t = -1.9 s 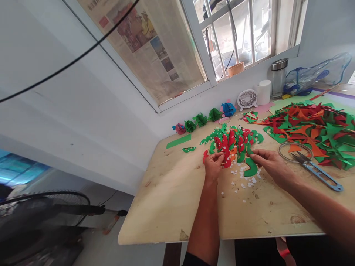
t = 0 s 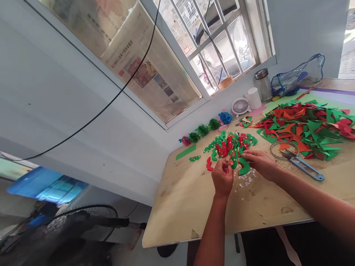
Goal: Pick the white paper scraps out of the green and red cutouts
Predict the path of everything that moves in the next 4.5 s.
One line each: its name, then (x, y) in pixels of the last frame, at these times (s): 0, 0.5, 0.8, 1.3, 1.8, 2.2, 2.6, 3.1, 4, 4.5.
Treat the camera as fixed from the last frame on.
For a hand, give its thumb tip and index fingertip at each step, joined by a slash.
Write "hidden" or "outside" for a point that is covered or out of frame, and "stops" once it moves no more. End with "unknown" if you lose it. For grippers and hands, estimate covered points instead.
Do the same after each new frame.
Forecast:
left hand: (229, 167)/(230, 168) (238, 175)/(237, 166) (230, 163)/(235, 164) (228, 163)/(227, 165) (237, 165)/(237, 168) (238, 164)/(236, 168) (238, 164)/(236, 169) (237, 163)/(235, 168) (237, 164)/(234, 165) (237, 165)/(234, 165)
right hand: (240, 155)/(240, 157) (239, 156)/(239, 159) (237, 158)/(239, 162) (238, 155)/(238, 158) (235, 157)/(236, 162) (234, 158)/(235, 162) (233, 159)/(234, 162) (234, 160)/(236, 163) (233, 161)/(236, 163) (234, 158)/(237, 160)

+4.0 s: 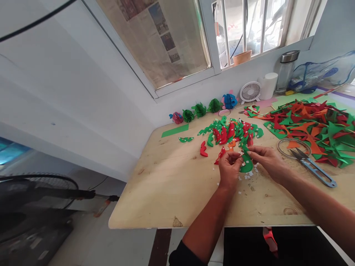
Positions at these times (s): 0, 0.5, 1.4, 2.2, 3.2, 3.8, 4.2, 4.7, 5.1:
left hand: (246, 157)/(240, 157) (245, 158)/(239, 157) (244, 158)/(240, 154) (245, 159)/(242, 148) stops
right hand: (244, 153)/(242, 155) (246, 150)/(244, 152) (246, 148)/(245, 152) (247, 148)/(244, 152) (247, 150)/(249, 151) (248, 151)/(249, 154) stops

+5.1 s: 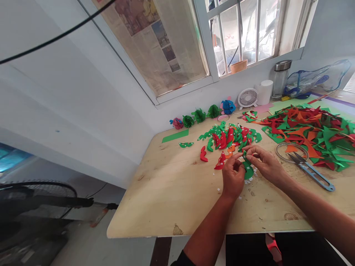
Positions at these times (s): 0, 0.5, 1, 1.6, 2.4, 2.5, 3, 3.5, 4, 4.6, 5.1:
right hand: (247, 156)/(248, 160) (247, 154)/(249, 158) (247, 153)/(249, 156) (248, 152)/(245, 150) (248, 152)/(247, 150) (248, 153)/(248, 150) (248, 153)/(248, 152) (249, 154)/(250, 153) (249, 154)/(249, 155) (249, 154)/(249, 155) (250, 155)/(250, 158)

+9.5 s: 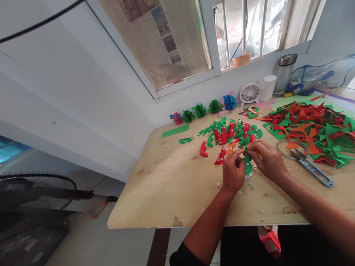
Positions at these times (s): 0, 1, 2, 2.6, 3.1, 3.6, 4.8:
right hand: (250, 152)/(250, 154) (250, 152)/(248, 154) (249, 153)/(249, 154) (249, 153)/(249, 155) (249, 152)/(250, 154) (251, 148)/(249, 147) (249, 148)/(250, 150)

